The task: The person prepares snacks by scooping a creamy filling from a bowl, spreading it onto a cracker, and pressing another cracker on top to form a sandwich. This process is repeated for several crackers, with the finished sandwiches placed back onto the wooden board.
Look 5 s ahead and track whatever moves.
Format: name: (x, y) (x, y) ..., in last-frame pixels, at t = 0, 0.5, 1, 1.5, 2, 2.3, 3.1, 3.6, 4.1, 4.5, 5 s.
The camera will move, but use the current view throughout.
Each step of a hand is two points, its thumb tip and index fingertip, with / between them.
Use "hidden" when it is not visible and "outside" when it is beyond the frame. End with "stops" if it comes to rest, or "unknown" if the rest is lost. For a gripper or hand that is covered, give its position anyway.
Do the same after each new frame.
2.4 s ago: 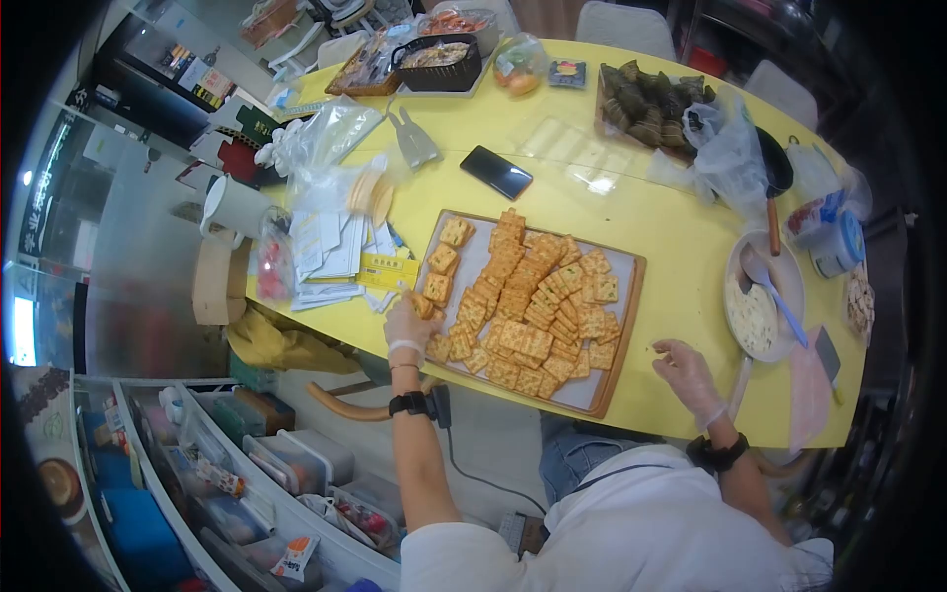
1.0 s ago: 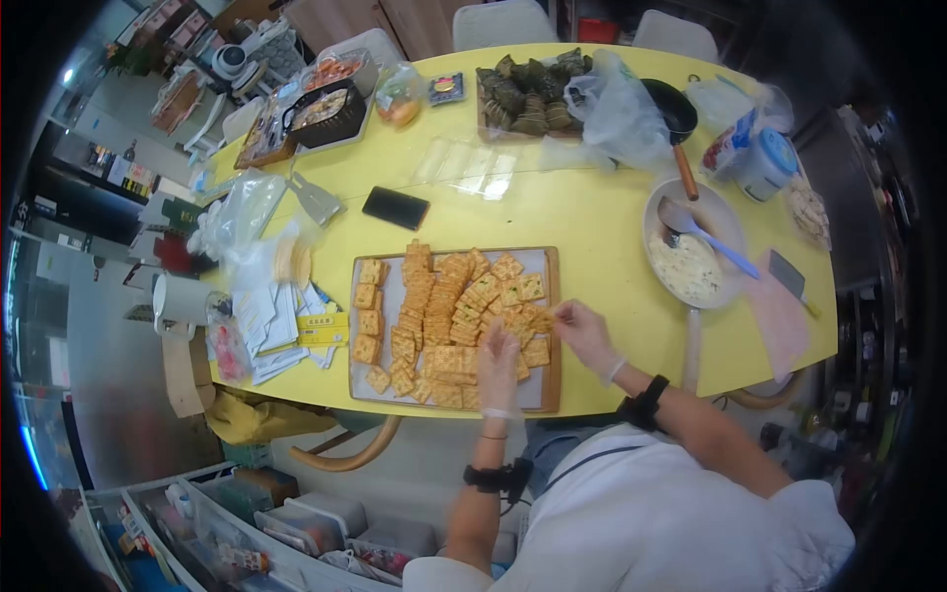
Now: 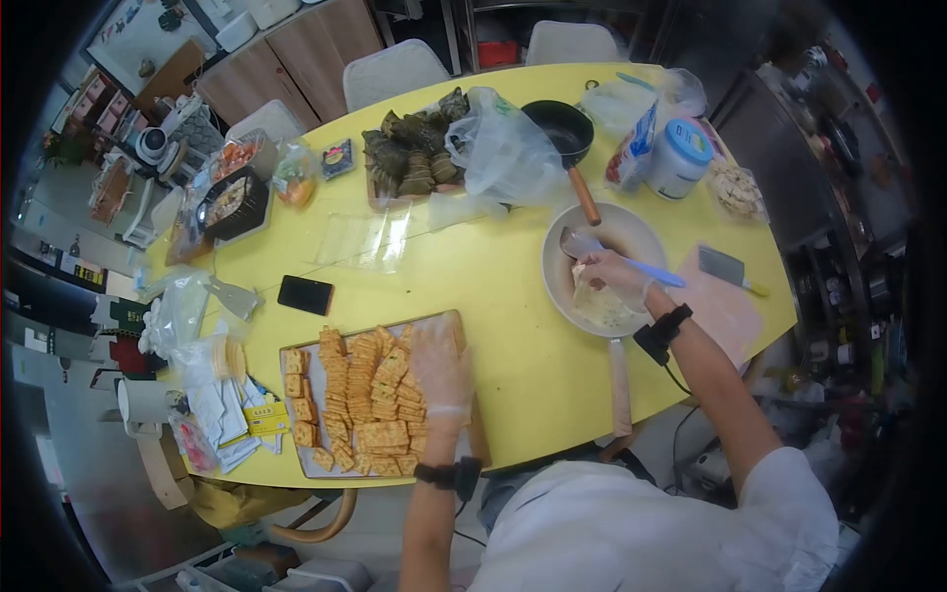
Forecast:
square golden cracker: hidden hidden hidden hidden hidden (421, 339) (543, 359) (539, 345) (542, 370) (537, 349) (512, 373)
dollop of creamy white filling: hidden (609, 272) (611, 278) (591, 294) (570, 311) (556, 322) (539, 345) (536, 345) (539, 358) (536, 347) (508, 370)
left hand: (470, 347)/(450, 320) (601, 284)/(604, 292) (609, 287)/(602, 278) (594, 303)/(592, 295) (464, 338)/(447, 322) (443, 350)/(440, 341) (528, 361)/(522, 326) (538, 360)/(526, 330) (524, 350)/(524, 342) (532, 367)/(523, 340) (514, 383)/(496, 357)
right hand: (581, 275)/(579, 274) (613, 281)/(605, 264) (606, 288)/(601, 284) (697, 254)/(675, 240) (621, 306)/(617, 300) (570, 319)/(554, 311) (552, 347)/(545, 339) (544, 358)/(554, 326) (545, 352)/(544, 330) (539, 351)/(537, 329) (519, 372)/(510, 352)

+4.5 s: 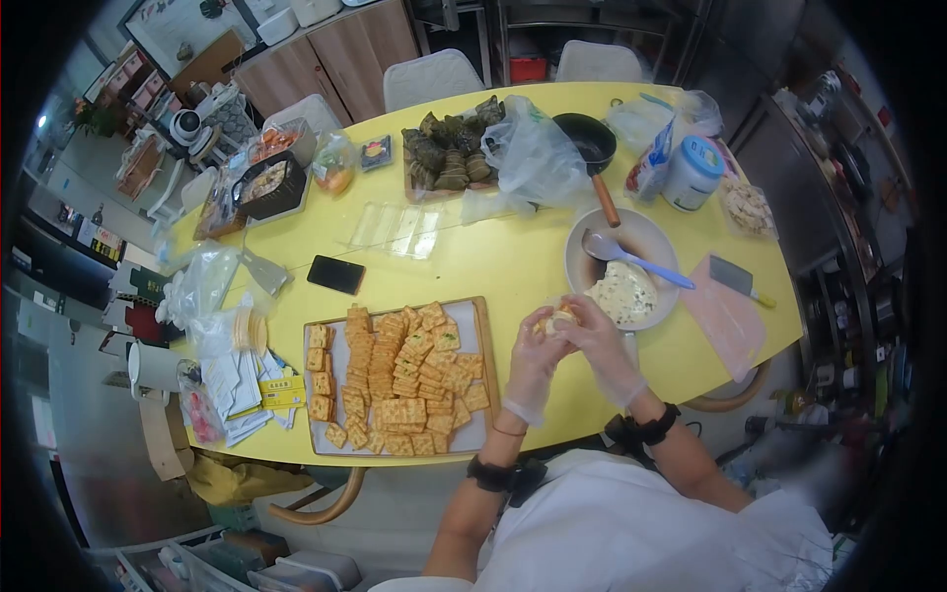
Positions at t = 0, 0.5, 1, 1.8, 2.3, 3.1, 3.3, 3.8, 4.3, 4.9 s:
square golden cracker: (561, 323) (535, 346) (433, 415) (451, 382) (462, 377) (323, 439) stops
square golden cracker: (471, 364) (471, 364) (464, 365) (473, 375) (466, 369) (322, 435) stops
square golden cracker: hidden hidden hidden hidden (421, 384) (421, 384) (421, 384) (421, 384) (470, 361) hidden
dollop of creamy white filling: (561, 318) (534, 340) (435, 410) (451, 378) (463, 376) hidden hidden hidden hidden hidden
left hand: (557, 334)/(549, 312) (538, 352)/(523, 329) (430, 415)/(424, 401) (437, 376)/(442, 368) (470, 380)/(454, 360) (319, 439)/(310, 435) (327, 435)/(319, 434) (324, 438)/(311, 442) (426, 397)/(408, 387) (457, 354)/(453, 345)
right hand: (564, 320)/(562, 304) (545, 339)/(537, 324) (469, 369)/(469, 355) (481, 376)/(480, 364) (478, 375)/(480, 357) (497, 401)/(496, 391) (501, 401)/(500, 392) (477, 385)/(475, 368) (471, 369)/(476, 362) (590, 295)/(589, 292)

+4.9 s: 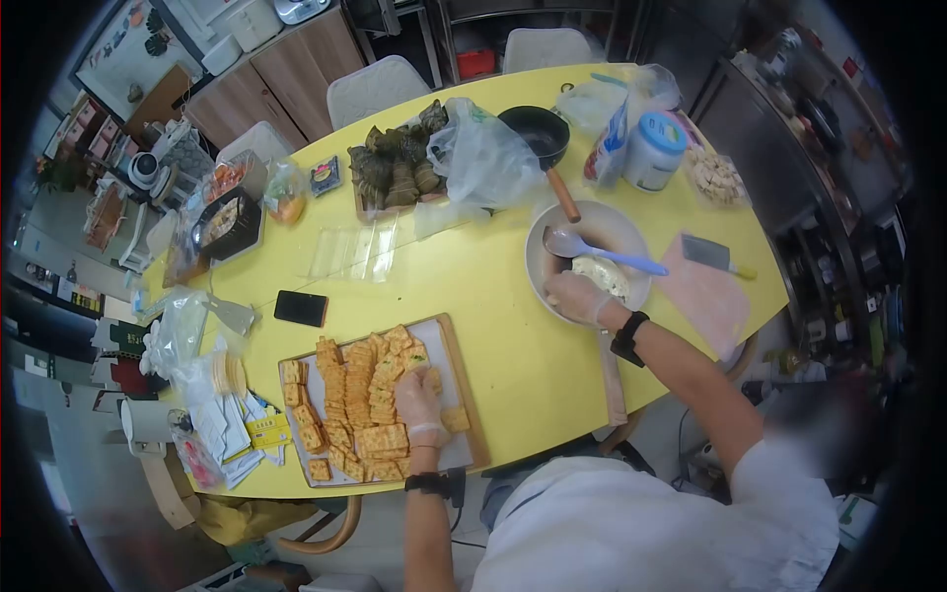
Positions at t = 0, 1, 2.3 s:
square golden cracker: hidden (443, 376) (465, 364)
dollop of creamy white filling: hidden (600, 280) (507, 344)
left hand: (426, 377)/(421, 368) (604, 284)/(597, 269) (471, 359)/(471, 349)
right hand: (556, 299)/(555, 295) (608, 283)/(600, 279) (515, 344)/(512, 338)

